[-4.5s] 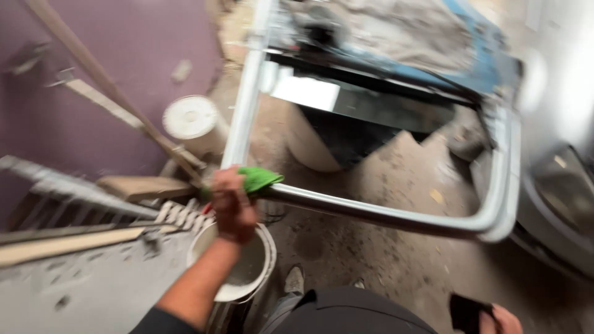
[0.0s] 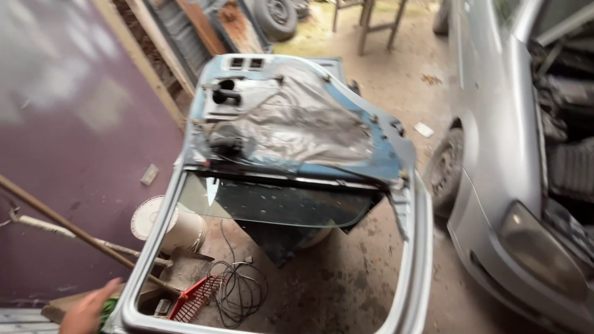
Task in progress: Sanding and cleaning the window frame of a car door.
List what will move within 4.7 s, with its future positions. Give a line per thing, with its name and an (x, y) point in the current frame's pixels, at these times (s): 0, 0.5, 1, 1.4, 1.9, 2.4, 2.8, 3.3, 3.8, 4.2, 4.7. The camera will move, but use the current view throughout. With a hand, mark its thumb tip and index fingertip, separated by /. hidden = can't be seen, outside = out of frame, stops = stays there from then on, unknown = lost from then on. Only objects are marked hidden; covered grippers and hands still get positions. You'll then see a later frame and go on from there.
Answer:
silver and blue car door: (292, 176) (302, 173) (302, 173) (303, 164) (312, 151) (310, 148) (315, 152) (330, 160) (319, 155) (318, 144) (331, 138)
green cloth: (109, 309) (139, 288) (139, 296) (165, 298) (214, 322) (201, 293) (222, 301) outside outside (301, 332) (360, 324)
black sandpaper sheet: hidden hidden (405, 281) (417, 250) (432, 211) (430, 214) (444, 213) (467, 199) (446, 191) (448, 155) (441, 141)
left hand: (114, 291)/(118, 293) (159, 289)/(151, 294) (154, 288)/(147, 296) (176, 289)/(171, 301) (218, 287)/(213, 298) (222, 291)/(216, 295) (233, 296)/(227, 307) (281, 330)/outside (280, 331)/outside (306, 321)/outside (343, 295)/(343, 311)

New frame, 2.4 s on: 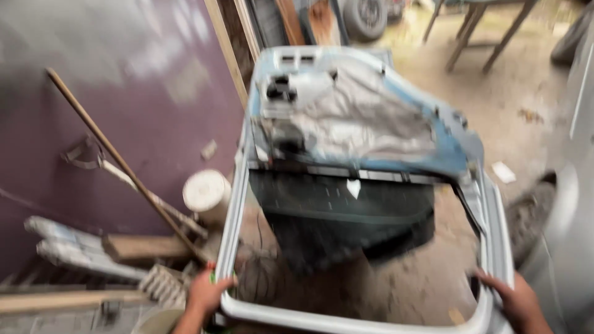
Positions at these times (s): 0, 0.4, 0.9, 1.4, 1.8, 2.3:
silver and blue car door: (357, 172) (360, 178) (373, 191) (364, 182) (365, 171) (381, 168)
green cloth: (214, 283) (228, 298) outside outside outside outside
black sandpaper sheet: (474, 286) (493, 291) (529, 284) (505, 264) (518, 224) (514, 205)
left hand: (232, 287)/(227, 289) (239, 297)/(231, 306) outside outside outside outside
right hand: (486, 282)/(487, 285) (505, 278)/(507, 276) (535, 271)/(530, 267) (551, 257)/(527, 251) (554, 208)/(530, 210) (531, 182)/(522, 193)

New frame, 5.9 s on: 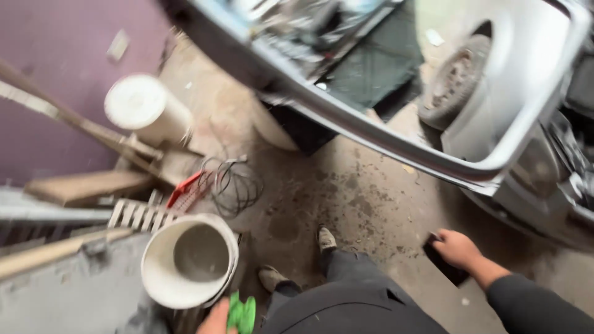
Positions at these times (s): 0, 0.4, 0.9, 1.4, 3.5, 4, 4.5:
green cloth: (241, 314) (290, 89) (422, 168) (529, 277) hidden hidden hidden
black sandpaper sheet: (445, 261) (446, 325) (438, 310) hidden (395, 220) (376, 199) (315, 205)
left hand: (232, 313)/(231, 268) (290, 104)/(286, 97) (407, 155)/(408, 163) (504, 254)/(517, 261) unknown
right hand: (435, 245)/(433, 245) (446, 313)/(444, 314) (444, 303)/(439, 299) (447, 318)/(437, 312) (404, 226)/(395, 204) (378, 183)/(402, 143) (311, 203)/(314, 173)

